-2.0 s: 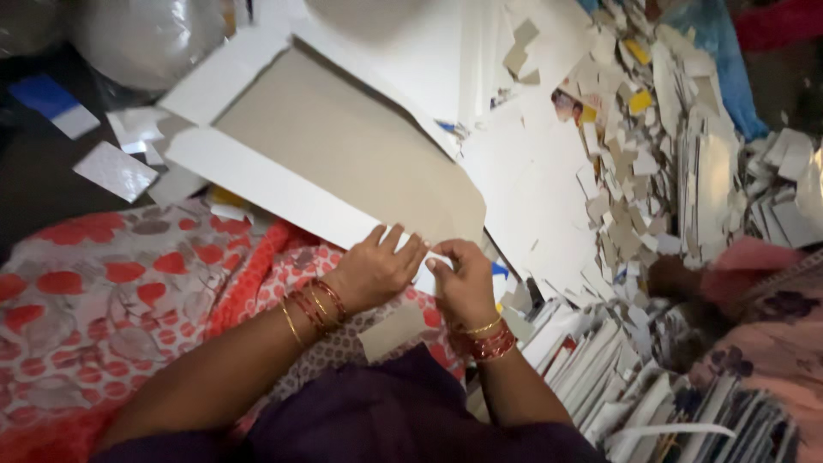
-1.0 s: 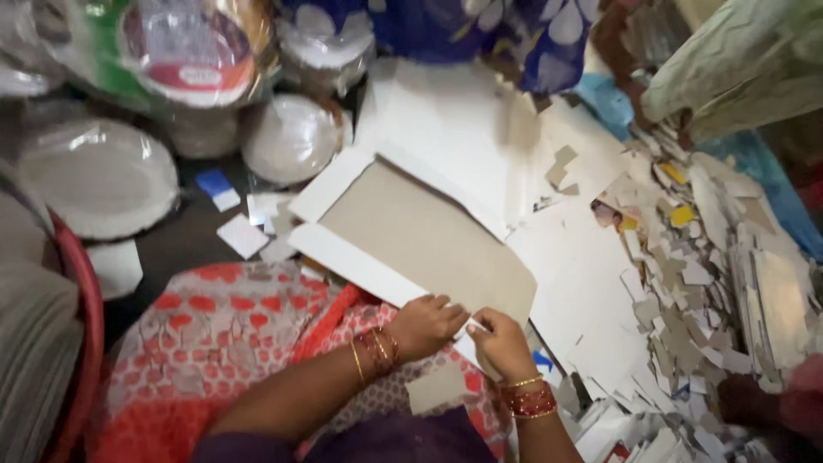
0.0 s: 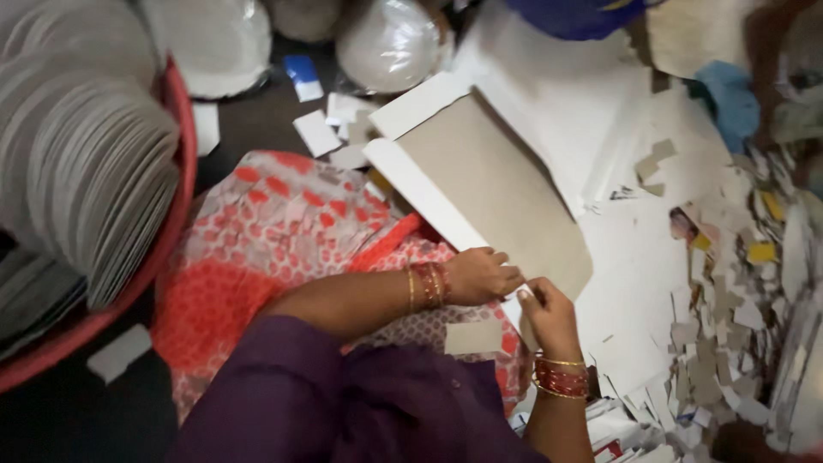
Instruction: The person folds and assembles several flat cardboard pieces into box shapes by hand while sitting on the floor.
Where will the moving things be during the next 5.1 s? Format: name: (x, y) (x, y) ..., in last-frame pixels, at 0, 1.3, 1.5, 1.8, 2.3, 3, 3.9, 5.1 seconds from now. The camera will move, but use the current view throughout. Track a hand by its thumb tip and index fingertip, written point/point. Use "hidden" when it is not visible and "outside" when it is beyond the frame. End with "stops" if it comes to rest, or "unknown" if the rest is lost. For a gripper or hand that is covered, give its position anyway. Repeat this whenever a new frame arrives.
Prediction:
large white and grey cardboard box blank marked 942: (478, 195) (442, 211) (436, 219) (444, 238) (389, 234) (379, 228) (376, 234) (377, 256)
left hand: (504, 291)/(516, 278) (384, 201)/(389, 181) (379, 181)/(390, 159) (371, 171)/(368, 127) (469, 308)/(488, 297) (527, 311)/(540, 299) (521, 299)/(538, 294) (449, 223)/(450, 172)
right hand: (520, 294)/(522, 296) (513, 302)/(512, 298) (507, 312)/(509, 311) (538, 330)/(545, 321) (494, 349)/(488, 345) (534, 304)/(536, 302) (580, 336)/(586, 333) (480, 205)/(480, 176)

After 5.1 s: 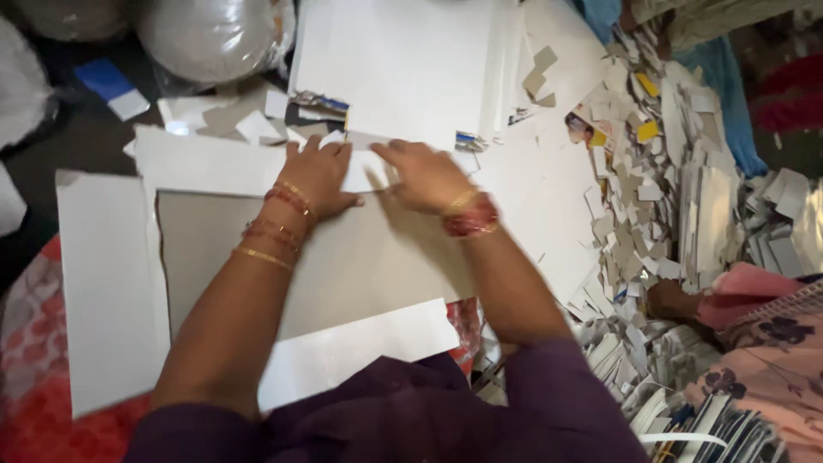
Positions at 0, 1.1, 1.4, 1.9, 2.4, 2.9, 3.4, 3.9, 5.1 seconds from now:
large white and grey cardboard box blank marked 942: (289, 264) (334, 217) (335, 205) (328, 239) (328, 243) (346, 227) (289, 244) (281, 233) (297, 209)
left hand: (359, 204)/(344, 149) (293, 121)/(275, 130) (291, 115)/(269, 116) (312, 108)/(287, 96) (288, 137)/(253, 102) (217, 180)/(210, 172) (128, 248)/(128, 244) (121, 221)/(124, 205) (217, 336)/(166, 237)
right hand: (383, 179)/(374, 147) (346, 181)/(340, 159) (362, 313)/(346, 293) (375, 343)/(364, 337) (454, 307)/(437, 295) (486, 230)/(486, 221) (475, 214)/(446, 205) (457, 238)/(454, 203) (414, 346)/(385, 321)

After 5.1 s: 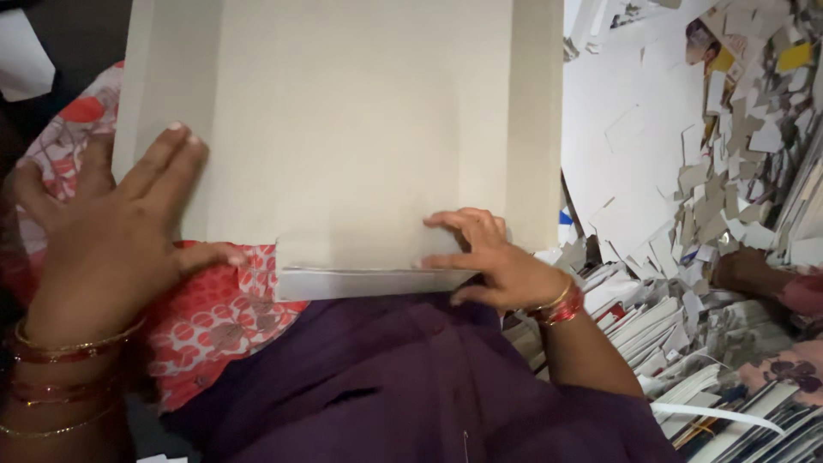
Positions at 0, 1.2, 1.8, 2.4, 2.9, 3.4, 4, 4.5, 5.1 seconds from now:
large white and grey cardboard box blank marked 942: (341, 129) (305, 178) (528, 56) (284, 193) (264, 187) (295, 161) (265, 165) (271, 127) (271, 129)
smaller white and grey cardboard box blank: (624, 129) (624, 129) (624, 129) (624, 129) (624, 129) (624, 129) (624, 129) (624, 129) (646, 136)
left hand: (242, 261)/(190, 141) (231, 319)/(224, 272) (127, 115)/outside (163, 264)/(126, 265) (16, 224)/(103, 200) (34, 252)/(105, 279) (456, 108)/(447, 99) (468, 157)/(471, 155) (482, 170)/(484, 168)
right hand: (451, 304)/(424, 272) (518, 286)/(548, 313) (723, 264)/(793, 243) (524, 195)/(564, 157) (449, 280)/(411, 256) (481, 218)/(455, 208) (424, 264)/(391, 257) (545, 153)/(579, 119) (634, 162)/(635, 145)

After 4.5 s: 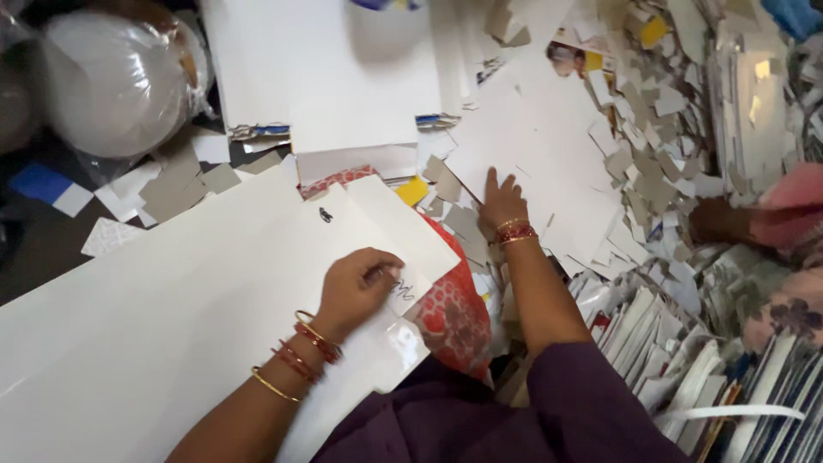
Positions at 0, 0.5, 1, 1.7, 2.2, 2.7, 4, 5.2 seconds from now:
large white and grey cardboard box blank marked 942: (206, 334) (212, 328) (210, 363) (196, 413) stops
smaller white and grey cardboard box blank: (534, 154) (547, 170) (586, 98) (346, 180) (359, 191) (366, 179) (324, 257) (347, 199)
left hand: (394, 272)/(397, 267) (412, 277)/(415, 271) (415, 293)/(427, 282) (137, 187)/(181, 176) (275, 230)/(197, 183) (283, 237)/(215, 208) (253, 222)/(199, 239) (224, 222)/(210, 224)
right hand: (477, 208)/(492, 166) (551, 191)/(545, 176) (714, 199)/(703, 215) (451, 211)/(454, 195) (441, 222)/(432, 205) (453, 208)/(483, 180) (450, 269)/(433, 260) (544, 224)/(516, 203)

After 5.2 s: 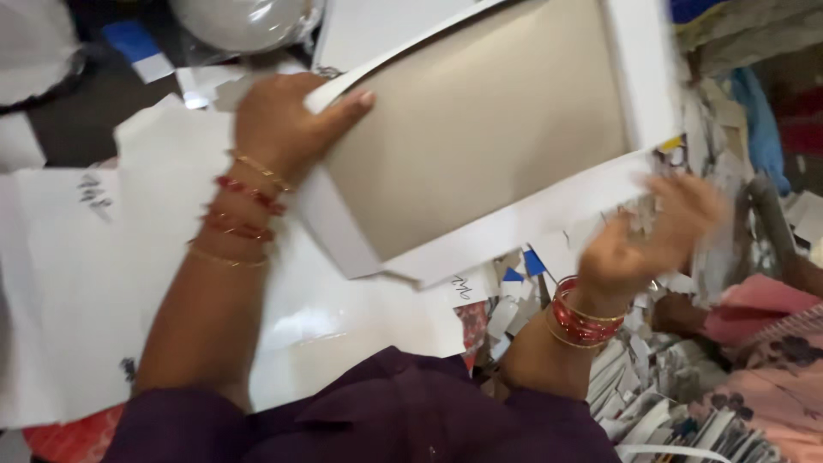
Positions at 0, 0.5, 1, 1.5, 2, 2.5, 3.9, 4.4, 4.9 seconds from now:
smaller white and grey cardboard box blank: (476, 129) (407, 177) (373, 173) (370, 176) (367, 190) (406, 196) (422, 225) (420, 220) (430, 213)
left hand: (373, 102)/(337, 105) (346, 98)/(315, 69) (444, 297)/(472, 210) (440, 304)/(478, 214) (441, 310)/(476, 225) (443, 323)/(486, 244) (391, 151)/(336, 75) (373, 139)/(324, 66) (309, 63)/(316, 66)
right hand: (623, 214)/(613, 186) (463, 269)/(468, 254) (477, 283)/(477, 250) (548, 235)/(559, 222) (493, 182)/(501, 169) (543, 209)/(540, 202) (416, 152)/(429, 128) (475, 103)/(472, 122) (381, 165)/(389, 112)

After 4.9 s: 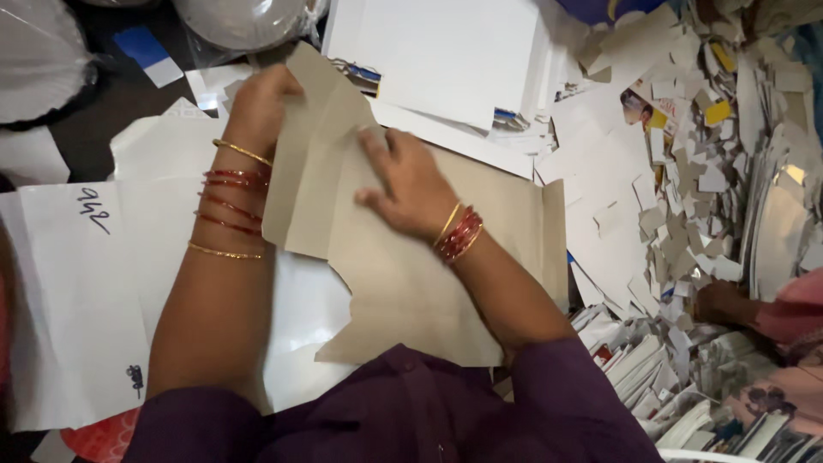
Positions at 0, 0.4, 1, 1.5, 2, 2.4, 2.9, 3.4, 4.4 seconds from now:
smaller white and grey cardboard box blank: (418, 231) (401, 236) (399, 226) (406, 230) (452, 151) (452, 111) (431, 124) (441, 139) (456, 50)
left hand: (287, 91)/(295, 92) (274, 86)/(266, 104) (274, 91)/(271, 107) (278, 88)/(275, 101) (233, 50)/(276, 67) (370, 129)/(356, 105) (356, 131)/(350, 112) (372, 158)/(361, 134) (461, 298)/(448, 233)
right hand: (359, 189)/(366, 135) (440, 188)/(445, 159) (505, 145)/(506, 154) (546, 154)/(514, 150) (591, 149)/(582, 158) (588, 163)/(574, 167) (552, 173)/(537, 173) (569, 201)/(541, 189) (393, 111)/(404, 93)

